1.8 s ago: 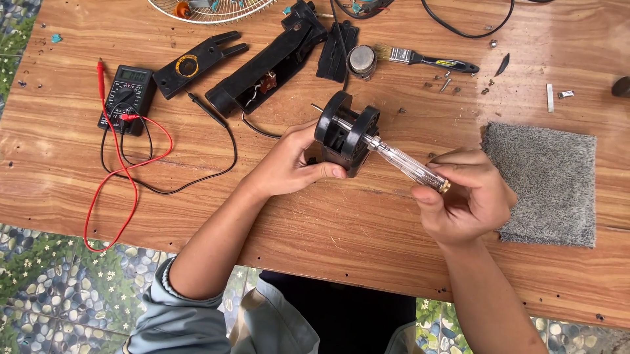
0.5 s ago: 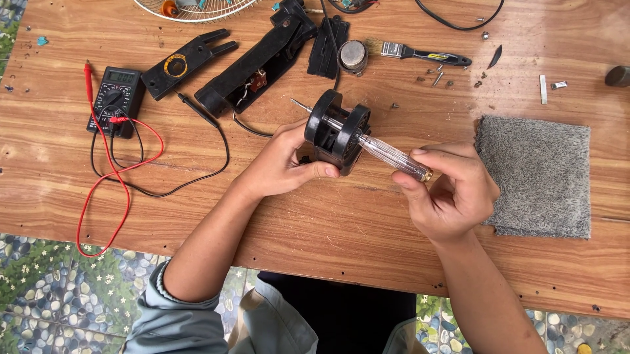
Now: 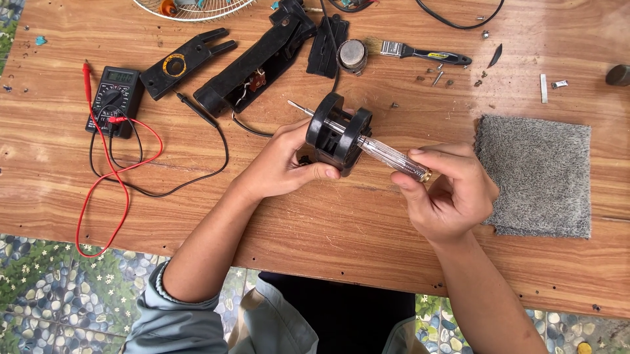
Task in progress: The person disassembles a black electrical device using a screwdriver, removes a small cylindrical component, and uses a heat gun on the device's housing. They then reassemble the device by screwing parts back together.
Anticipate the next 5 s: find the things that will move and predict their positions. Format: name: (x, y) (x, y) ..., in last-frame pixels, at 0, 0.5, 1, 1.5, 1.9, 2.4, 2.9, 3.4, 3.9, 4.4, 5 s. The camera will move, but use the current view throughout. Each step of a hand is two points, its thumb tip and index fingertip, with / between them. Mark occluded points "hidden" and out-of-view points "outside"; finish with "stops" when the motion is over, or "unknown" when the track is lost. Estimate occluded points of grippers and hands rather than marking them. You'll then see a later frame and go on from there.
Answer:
black plastic fan neck housing with two round discs: (337, 136) (335, 133) (339, 136) (343, 137) (341, 136) (338, 136) (333, 133) (332, 137) (328, 131) (321, 125) (326, 129)
left hand: (344, 174)/(346, 138) (341, 173)/(343, 141) (346, 176)/(348, 138) (346, 180)/(349, 138) (343, 180)/(348, 139) (344, 180)/(348, 140) (335, 176)/(339, 145) (339, 178)/(344, 143) (333, 173)/(340, 143) (323, 165)/(333, 138) (329, 170)/(339, 141)
right hand: (396, 173)/(417, 154) (398, 173)/(422, 154) (398, 174)/(419, 155) (401, 176)/(423, 157) (399, 173)/(422, 157) (397, 176)/(419, 158) (401, 175)/(423, 158) (390, 178)/(411, 163) (377, 171)/(401, 157) (381, 173)/(405, 159) (378, 174)/(397, 157)

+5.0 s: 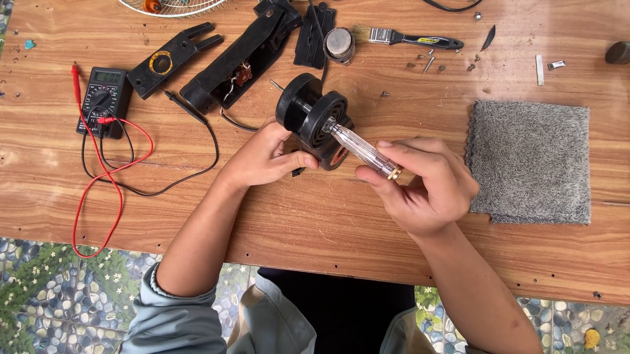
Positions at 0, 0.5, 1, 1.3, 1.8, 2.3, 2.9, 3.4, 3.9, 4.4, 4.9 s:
black plastic fan neck housing with two round discs: (314, 122) (320, 126) (327, 137) (332, 141) (333, 133) (337, 131) (336, 131) (308, 145) (283, 107) (283, 187) outside
clear-handled tester screwdriver: (350, 141) (355, 142) (370, 143) (384, 151) (394, 136) (395, 136) (392, 135) (358, 142) (353, 80) (375, 155) (403, 102)
left hand: (319, 164)/(329, 134) (322, 168)/(329, 138) (322, 179)/(327, 119) (323, 185)/(317, 114) (326, 175)/(316, 104) (328, 175)/(316, 105) (328, 181)/(316, 104) (266, 132)/(262, 123) (220, 58)/(212, 65) (171, 142)/(160, 163) (181, 115)/(195, 124)
right hand: (364, 167)/(384, 147) (366, 162)/(387, 144) (384, 163)/(411, 144) (397, 166)/(431, 149) (421, 140)/(434, 132) (426, 144)/(435, 134) (419, 146)/(434, 137) (398, 147)/(414, 131) (370, 83)/(382, 77) (415, 157)/(421, 144) (431, 100)/(434, 77)

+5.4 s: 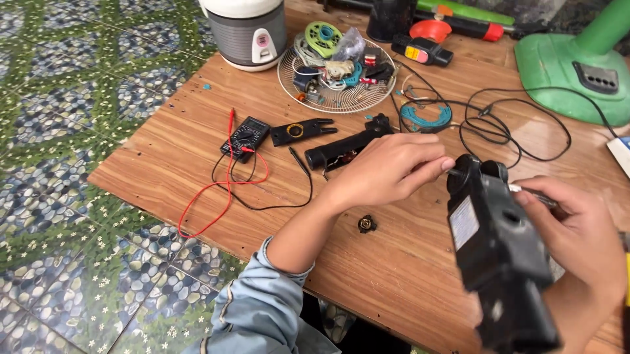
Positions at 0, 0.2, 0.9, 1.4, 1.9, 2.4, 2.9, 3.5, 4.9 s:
black plastic fan neck housing with two round discs: (495, 246) (449, 197) (471, 222) (463, 215) (478, 150) (507, 100) (525, 113) (456, 210) (531, 128)
clear-handled tester screwdriver: (519, 191) (517, 179) (511, 176) (514, 172) (514, 165) (524, 167) (530, 174) (517, 170) (535, 177)
left hand: (447, 164)/(427, 170) (445, 143)/(424, 153) (448, 150)/(432, 161) (443, 143)/(430, 153) (444, 136)/(432, 149) (446, 140)/(428, 154) (441, 146)/(419, 164) (443, 137)/(426, 150) (447, 143)/(431, 161)
right hand: (522, 202)/(514, 193) (521, 188)/(524, 175) (519, 185)/(515, 178) (522, 180)/(522, 169) (522, 172)/(524, 163) (531, 170)/(531, 162) (528, 173)/(526, 181) (530, 174)/(521, 176) (545, 174)/(546, 186)

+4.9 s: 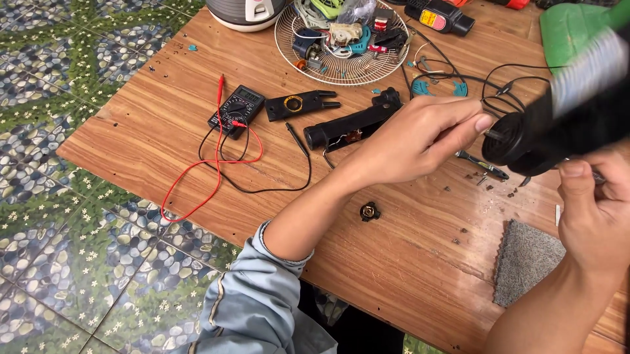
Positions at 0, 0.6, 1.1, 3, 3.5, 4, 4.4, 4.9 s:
black plastic fan neck housing with two round discs: (571, 108) (523, 139) (529, 134) (585, 102) (501, 212) (518, 138) (482, 175) (526, 136)
clear-handled tester screwdriver: (569, 163) (564, 156) (577, 148) (573, 162) (566, 158) (564, 156) (564, 157) (575, 161)
left hand: (484, 122)/(458, 142) (486, 119)/(476, 123) (494, 116)/(472, 122) (495, 129)/(470, 138) (495, 126)/(471, 133) (491, 125)/(468, 131) (490, 123)/(466, 129) (496, 126)/(473, 132)
right hand: (570, 160)/(568, 172) (581, 161)/(576, 155) (593, 151)/(589, 145) (593, 168)/(590, 163) (583, 159)/(576, 155) (584, 158)/(576, 156) (582, 157)/(575, 156) (598, 162)/(583, 160)

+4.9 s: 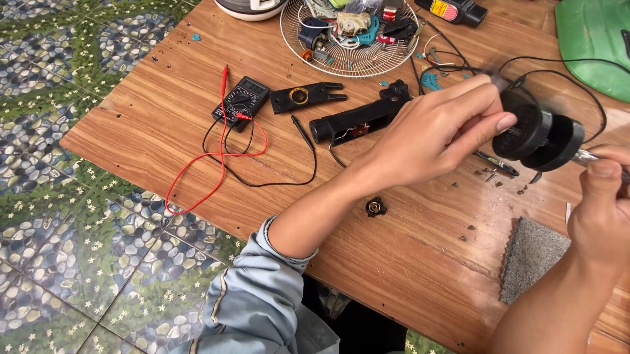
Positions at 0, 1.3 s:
black plastic fan neck housing with two round discs: (534, 133) (499, 193)

